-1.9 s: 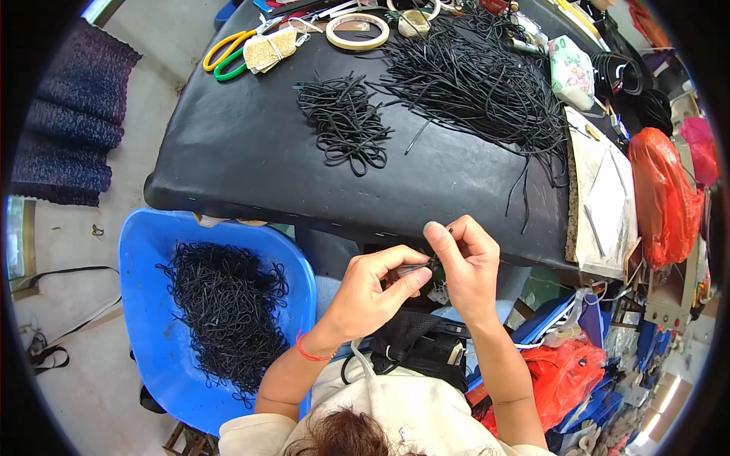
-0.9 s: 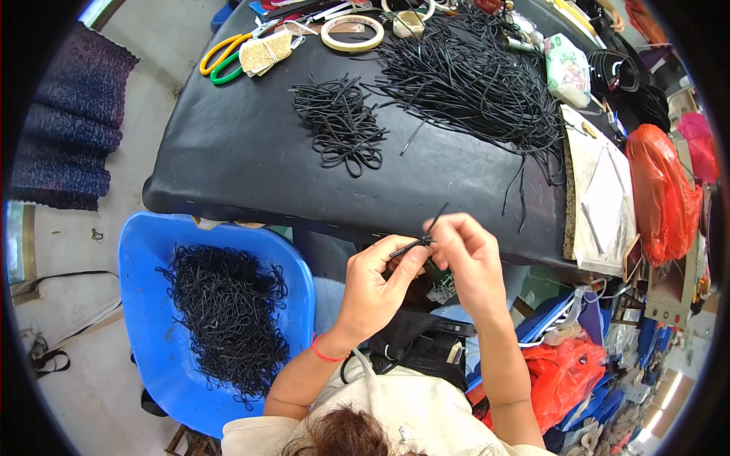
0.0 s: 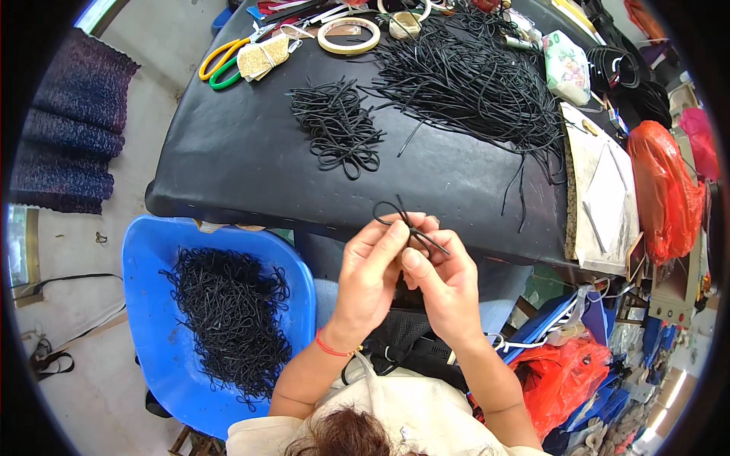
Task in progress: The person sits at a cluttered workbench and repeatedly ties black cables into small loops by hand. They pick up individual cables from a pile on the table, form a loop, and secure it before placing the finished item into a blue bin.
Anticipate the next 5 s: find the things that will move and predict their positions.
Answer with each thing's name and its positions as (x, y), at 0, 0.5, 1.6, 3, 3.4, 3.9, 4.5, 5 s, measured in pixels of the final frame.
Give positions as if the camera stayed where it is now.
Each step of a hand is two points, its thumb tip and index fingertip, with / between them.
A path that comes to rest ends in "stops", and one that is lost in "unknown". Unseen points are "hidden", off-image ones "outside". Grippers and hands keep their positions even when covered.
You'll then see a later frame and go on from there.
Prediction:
black cord: (409, 229) (423, 251) (429, 255) (350, 163) hidden hidden hidden hidden
black cord: hidden hidden hidden (450, 134) (421, 201) (397, 192) (377, 206) (411, 243)
left hand: (393, 225)/(417, 218) (413, 253)/(427, 252) (429, 265)/(431, 252) (338, 160)/(325, 157) (388, 212)/(389, 183) (394, 226)/(403, 218) (371, 215)/(384, 216) (392, 247)/(395, 242)
right hand: (410, 258)/(415, 242) (431, 229)/(422, 238) (437, 246)/(445, 253) (453, 140)/(456, 130) (437, 207)/(431, 202) (429, 217)/(426, 198) (431, 234)/(432, 218) (442, 259)/(431, 237)

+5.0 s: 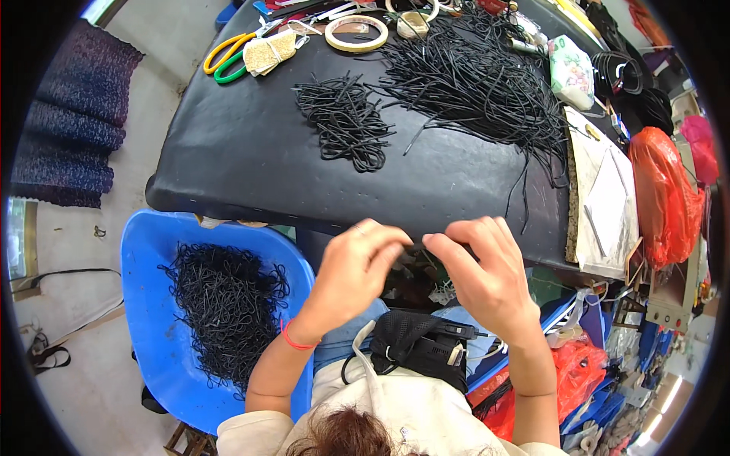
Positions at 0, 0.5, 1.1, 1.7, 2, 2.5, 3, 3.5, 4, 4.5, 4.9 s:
black cord: (416, 243) (407, 229) (412, 240) (423, 264) (427, 260) (424, 250) (413, 241) (418, 248) (428, 261) (428, 245) (357, 157)
left hand: (397, 247)/(399, 242) (397, 237)/(404, 220) (405, 250)/(391, 227) (418, 273)/(417, 261) (420, 272)/(422, 267) (417, 262)/(420, 254) (407, 245)/(410, 247) (412, 246)/(426, 247) (419, 262)/(430, 261) (419, 252)/(425, 242) (357, 160)/(346, 151)
right hand: (447, 260)/(438, 238) (418, 263)/(404, 243) (413, 244)/(421, 222) (429, 235)/(430, 246) (433, 233)/(435, 251) (432, 230)/(432, 242) (426, 258)/(416, 248) (445, 238)/(439, 222) (439, 221)/(422, 236) (439, 238)/(432, 236) (475, 143)/(476, 137)

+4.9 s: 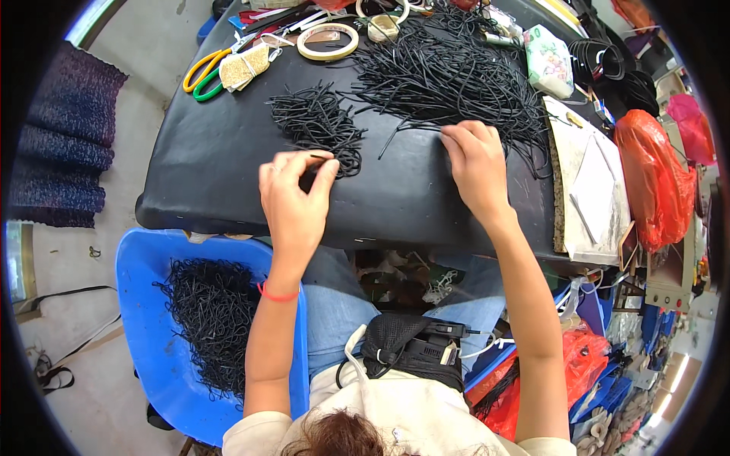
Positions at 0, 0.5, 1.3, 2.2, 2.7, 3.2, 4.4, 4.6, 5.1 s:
black cord: hidden (438, 128) (384, 206) (374, 213) (386, 227) (389, 230) (407, 258) (408, 260) (389, 243)
left hand: (333, 168)/(322, 160) (342, 210)/(336, 194) (384, 222)/(395, 216) (370, 226)/(380, 224) (378, 237)/(386, 218) (384, 240)/(378, 223) (403, 269)/(408, 260) (402, 276)/(404, 260) (383, 251)/(388, 250)
right hand: (449, 141)/(451, 135) (446, 133)/(451, 129) (412, 222)/(405, 203) (428, 244)/(422, 227) (409, 250)/(401, 237) (397, 243)/(405, 244) (411, 227)/(413, 245) (412, 219)/(415, 239) (400, 251)/(395, 240)

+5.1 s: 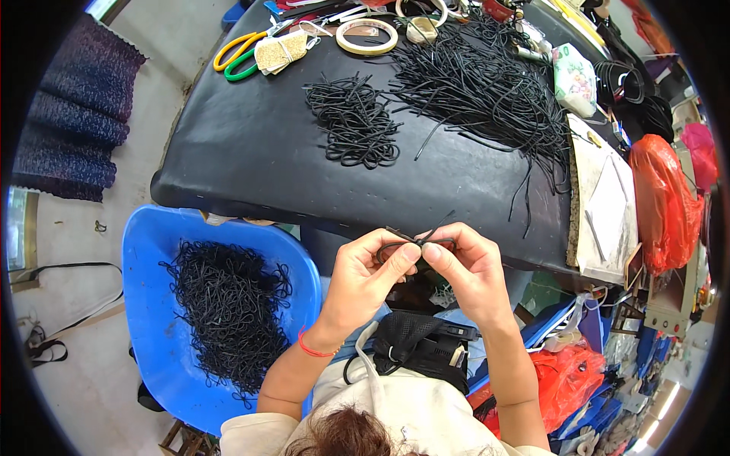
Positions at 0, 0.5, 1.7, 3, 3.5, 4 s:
black cord: (419, 242) (416, 226) (437, 243) (436, 248) (371, 174) (365, 172)
left hand: (413, 249)/(417, 248) (411, 230)/(427, 221) (427, 247)/(432, 244) (421, 256)/(428, 242) (369, 177)/(362, 170) (338, 199)/(338, 182)
right hand: (430, 250)/(425, 239) (439, 257)/(446, 246) (443, 238)/(445, 244) (449, 241)/(442, 240) (492, 171)/(491, 162) (466, 202)/(463, 196)

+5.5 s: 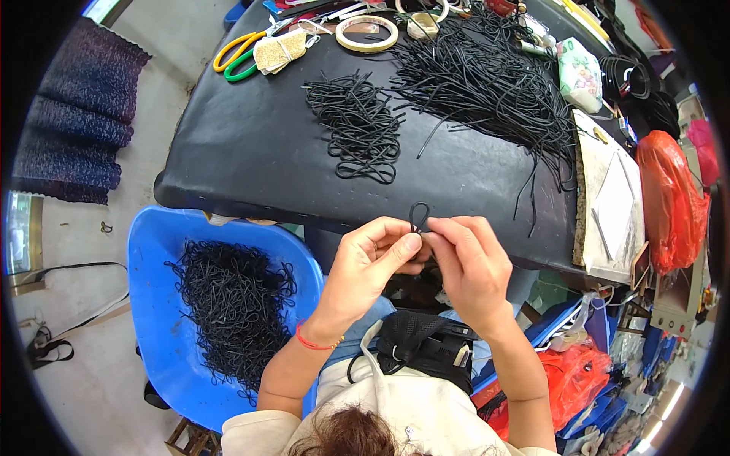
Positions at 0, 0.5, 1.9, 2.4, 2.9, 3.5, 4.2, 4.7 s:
black cord: (419, 226) (422, 227) (433, 253) (443, 259) (434, 238) (423, 222) (438, 252) (434, 241)
left hand: (412, 236)/(418, 232) (411, 240)/(420, 222) (431, 265)/(430, 246) (435, 271)/(440, 263) (429, 248)/(430, 246) (415, 223)/(426, 210) (429, 254)/(441, 254) (430, 250)/(434, 246)
right hand: (438, 242)/(438, 224) (435, 242)/(432, 233) (452, 219)/(446, 227) (454, 227)/(450, 247) (442, 239)/(437, 240) (437, 252)/(433, 238) (453, 214)/(432, 231) (444, 249)/(442, 237)

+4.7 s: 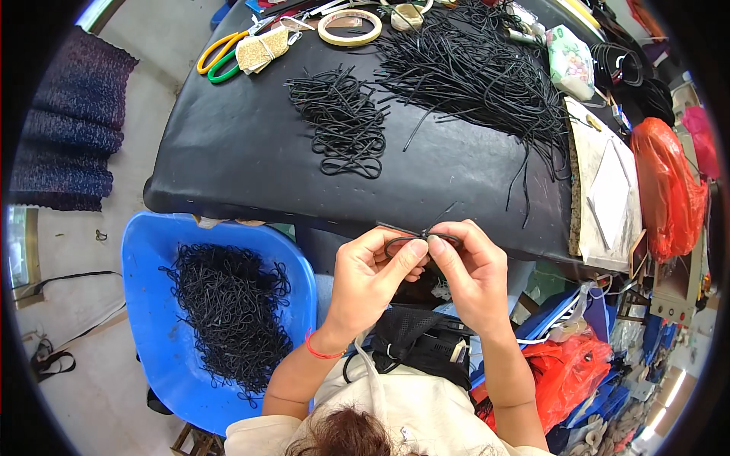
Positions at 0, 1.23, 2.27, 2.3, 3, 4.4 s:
black cord: (423, 235) (427, 240) (400, 223) (382, 210) (351, 161) hidden
black cord: hidden hidden hidden hidden (433, 202) (373, 196)
left hand: (420, 245)/(424, 240) (390, 233)/(412, 229) (392, 224)/(389, 206) (381, 212)/(378, 195) (408, 237)/(410, 204) (371, 202)/(385, 201)
right hand: (434, 243)/(431, 231) (453, 222)/(435, 228) (435, 224)/(432, 216) (447, 205)/(447, 195) (461, 212)/(463, 204) (435, 245)/(432, 229)

